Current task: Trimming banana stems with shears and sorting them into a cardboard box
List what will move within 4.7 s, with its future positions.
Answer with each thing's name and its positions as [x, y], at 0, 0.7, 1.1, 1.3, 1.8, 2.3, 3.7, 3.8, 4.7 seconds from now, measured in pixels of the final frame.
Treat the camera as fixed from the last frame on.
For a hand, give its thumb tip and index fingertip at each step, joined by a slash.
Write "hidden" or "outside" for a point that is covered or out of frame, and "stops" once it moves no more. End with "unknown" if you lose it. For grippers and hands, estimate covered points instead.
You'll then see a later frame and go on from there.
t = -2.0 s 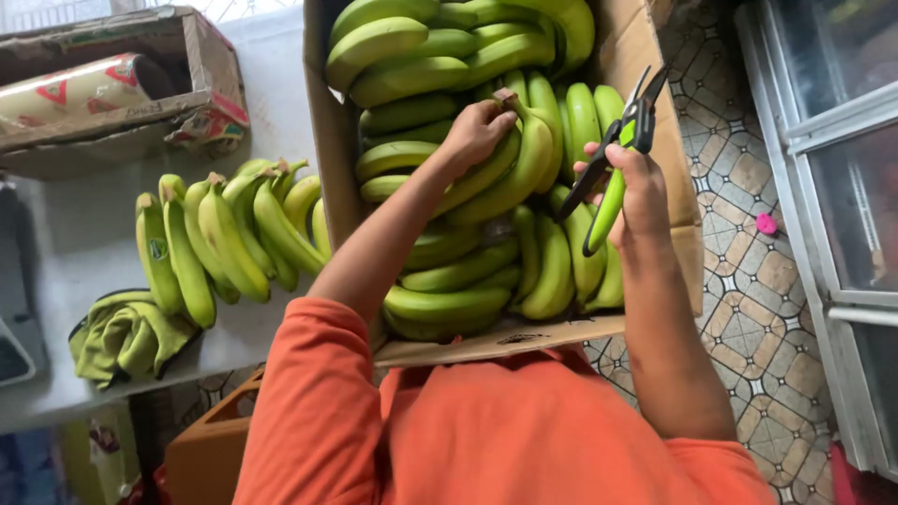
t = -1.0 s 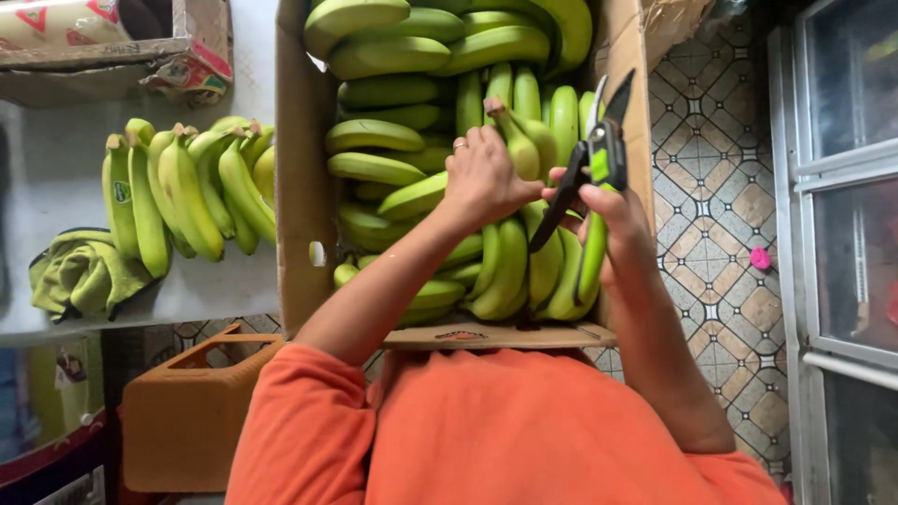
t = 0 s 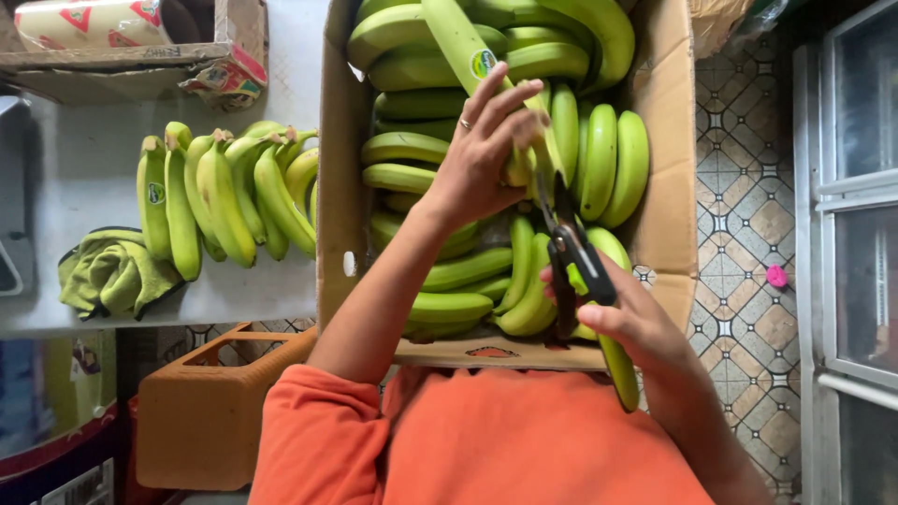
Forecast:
green and black pruning shears: [572, 258] [558, 257] [569, 252] [578, 262] [579, 254] [603, 244] [596, 250] [592, 251] [618, 236]
small bunch of green bananas: [502, 98] [508, 104] [509, 103] [519, 98] [524, 100] [535, 100] [542, 96] [541, 94] [531, 94]
left hand: [532, 172]/[545, 118] [535, 161]/[539, 136] [538, 153]/[540, 136] [538, 184]/[546, 138] [542, 184]/[546, 141] [549, 181]/[557, 149] [541, 180]/[562, 146] [536, 168]/[560, 145] [554, 169]/[571, 142]
right hand: [582, 311]/[554, 254] [578, 297]/[529, 279] [600, 289]/[533, 262] [617, 295]/[539, 272] [617, 282]/[538, 268] [652, 254]/[567, 272] [631, 269]/[553, 283] [627, 273]/[550, 283] [675, 251]/[569, 259]

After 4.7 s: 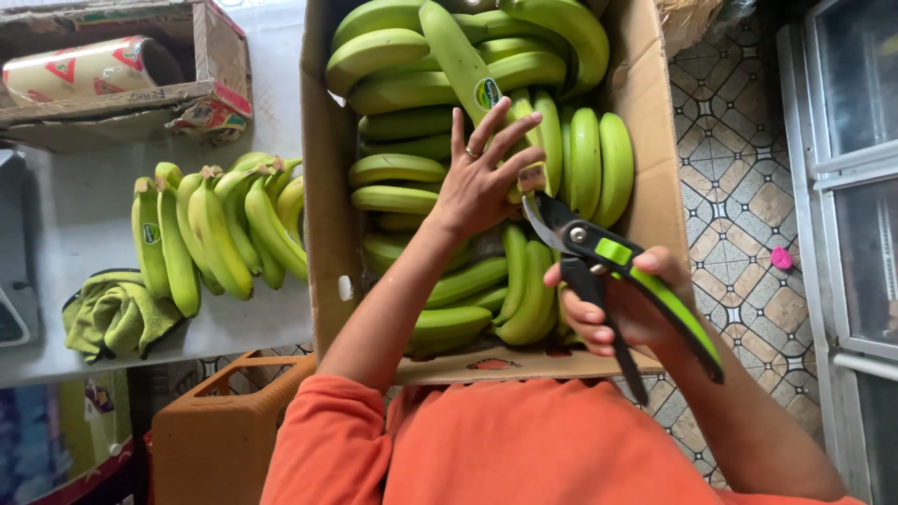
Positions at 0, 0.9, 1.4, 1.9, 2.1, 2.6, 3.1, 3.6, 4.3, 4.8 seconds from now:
green and black pruning shears: [595, 250] [604, 272] [581, 261] [573, 261] [573, 263] [579, 259] [585, 267] [581, 266] [572, 287] [596, 288]
small bunch of green bananas: [502, 112] [486, 119] [486, 125] [483, 122] [486, 121] [500, 133] stops
left hand: [534, 182]/[545, 156] [507, 179]/[517, 133] [527, 172]/[528, 147] [517, 167]/[530, 143] [516, 167]/[532, 145] [534, 178]/[550, 161] [530, 183]/[548, 159] [530, 178]/[544, 151] [540, 182]/[535, 158] [533, 211]/[538, 180]
right hand: [652, 262]/[550, 275] [660, 287]/[544, 291] [637, 285]/[525, 269] [621, 276]/[529, 271] [610, 281]/[538, 283] [606, 279]/[550, 278] [623, 283]/[551, 290] [621, 278]/[551, 293] [601, 305]/[550, 310] [638, 290]/[547, 311]

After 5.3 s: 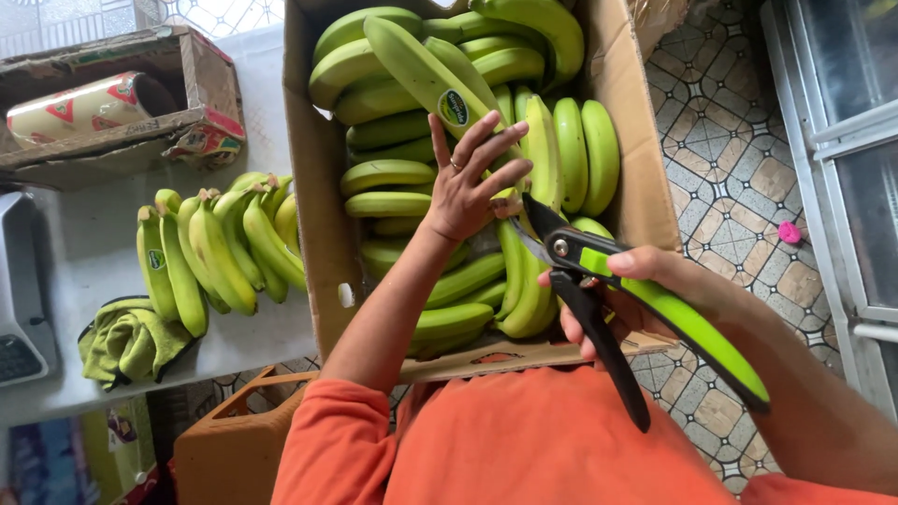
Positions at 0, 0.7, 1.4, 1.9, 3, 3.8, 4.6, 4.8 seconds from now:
green and black pruning shears: [579, 261] [575, 258] [569, 256] [570, 256] [557, 186] [557, 186] [557, 176] [559, 165]
small bunch of green bananas: [485, 123] [490, 124] [490, 120] [484, 121] [492, 170] [518, 208] [485, 170] [482, 167]
left hand: [526, 192]/[527, 166] [534, 180]/[523, 162] [536, 172]/[529, 154] [533, 167]/[524, 139] [520, 222]/[488, 157] [531, 267]/[518, 194] [506, 221]/[482, 146] [500, 211]/[470, 142]
right hand: [610, 263]/[542, 289] [607, 256]/[535, 283] [603, 260]/[539, 278] [600, 272]/[557, 290] [566, 132]/[553, 112] [536, 178]/[510, 154] [536, 241]/[564, 161] [538, 223]/[582, 145]

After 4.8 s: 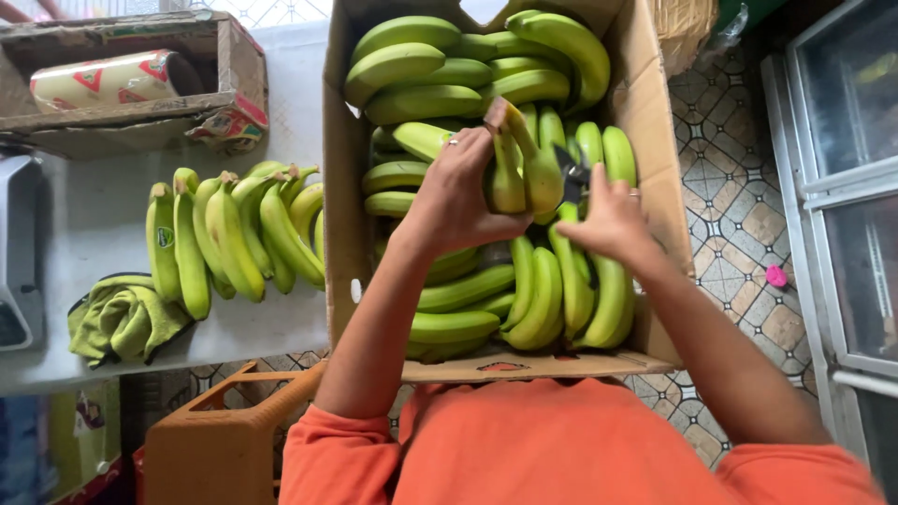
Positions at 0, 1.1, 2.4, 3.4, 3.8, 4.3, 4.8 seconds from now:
green and black pruning shears: [575, 182] [605, 212] [577, 203] [589, 192] [586, 197] [581, 205] [575, 227]
small bunch of green bananas: [514, 171] [504, 219] [495, 234] stops
left hand: [526, 216]/[506, 147] [502, 163]/[512, 161] [513, 185]/[507, 158] [511, 181]/[510, 155] [512, 181]/[510, 156] [512, 181]/[508, 155] [520, 183]/[512, 159]
right hand: [551, 235]/[600, 165] [642, 225]/[575, 207] [594, 192]/[575, 217] [613, 171]/[576, 205] [609, 188]/[573, 211] [601, 197]/[568, 225] [591, 239]/[552, 239]

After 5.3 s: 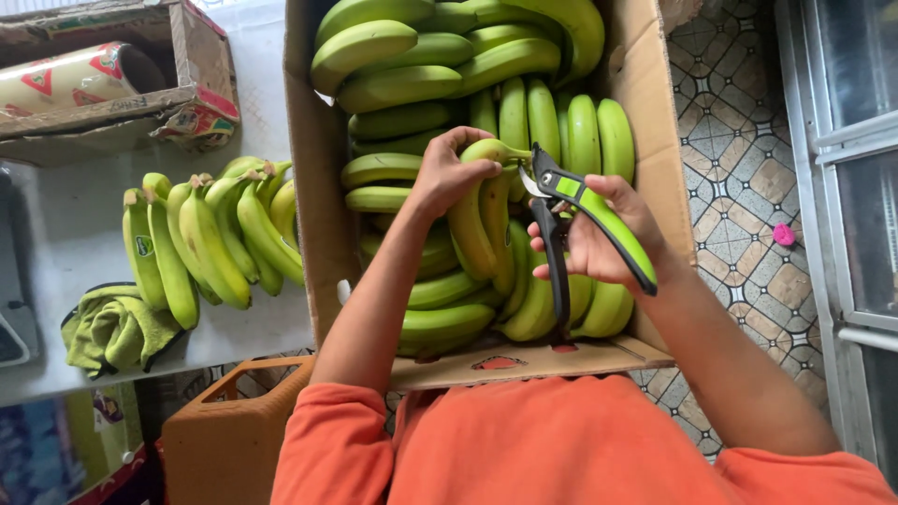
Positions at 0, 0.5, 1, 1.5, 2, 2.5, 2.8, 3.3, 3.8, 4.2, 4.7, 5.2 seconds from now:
green and black pruning shears: [561, 194] [564, 189] [569, 194] [598, 171] [589, 194] [579, 195] [591, 191] [612, 184] [627, 169] [641, 168] [563, 204] [560, 204]
small bunch of green bananas: [485, 219] [492, 219] [499, 220] [502, 202] [502, 202] [502, 202] [502, 202] [502, 202] [505, 194] [504, 187] [493, 179] [486, 179]
single green banana: hidden hidden [479, 205] [466, 198] [310, 181] [150, 203] [170, 202] [169, 247] stops
left hand: [502, 171]/[495, 142] [509, 171]/[504, 139] [506, 168]/[503, 135] [478, 141]/[491, 104] [288, 104]/[297, 93] [172, 204]/[129, 183] [188, 203]/[162, 183] [200, 159]/[144, 123] [528, 213]/[494, 139] [512, 165]/[469, 110] [507, 152]/[446, 96] [513, 174]/[463, 103]
right hand: [591, 181]/[540, 197] [590, 183]/[552, 205] [587, 195]/[561, 212] [631, 176]/[560, 173] [617, 190]/[537, 184] [607, 198]/[540, 190] [623, 194]/[553, 194] [636, 183]/[580, 185] [637, 179]/[606, 170] [655, 184]/[618, 172] [570, 249]/[546, 202] [571, 245]/[543, 209]

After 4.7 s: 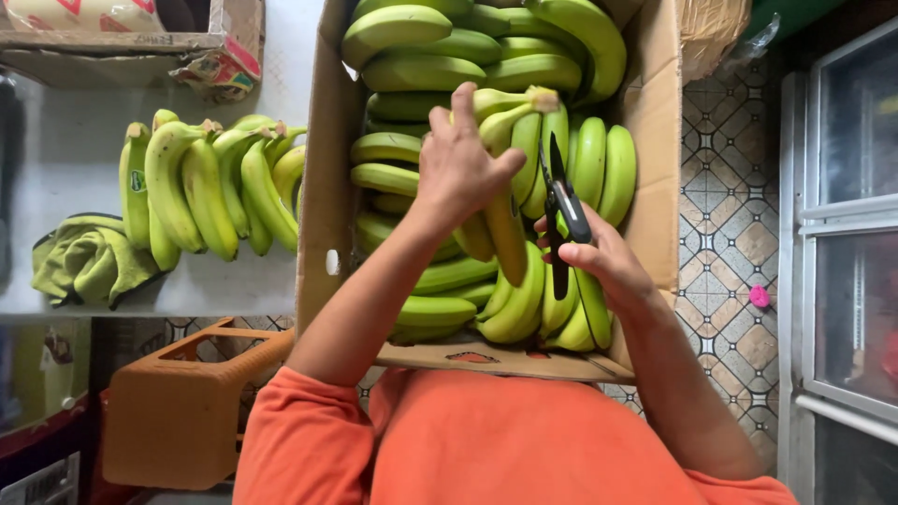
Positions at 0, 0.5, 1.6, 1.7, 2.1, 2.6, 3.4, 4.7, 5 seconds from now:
green and black pruning shears: [564, 208] [561, 207] [564, 205] [565, 206] [572, 211] [572, 209] [568, 218] [588, 216] [587, 215]
small bunch of green bananas: [500, 175] [492, 175] [504, 180] [506, 180] [514, 179] [517, 177] [507, 141] [522, 152] [521, 151]
left hand: [519, 150]/[470, 86] [520, 175]/[486, 96] [528, 178]/[502, 97] [531, 181]/[507, 97] [536, 180]/[512, 100] [528, 185]/[513, 105] [518, 150]/[495, 74] [530, 168]/[529, 91] [526, 166]/[532, 92]
right hand: [563, 249]/[547, 205] [565, 246]/[543, 211] [557, 235]/[544, 206] [559, 232]/[545, 203] [559, 241]/[549, 199] [555, 228]/[548, 205] [566, 248]/[542, 206] [591, 230]/[560, 207] [588, 227]/[561, 202]

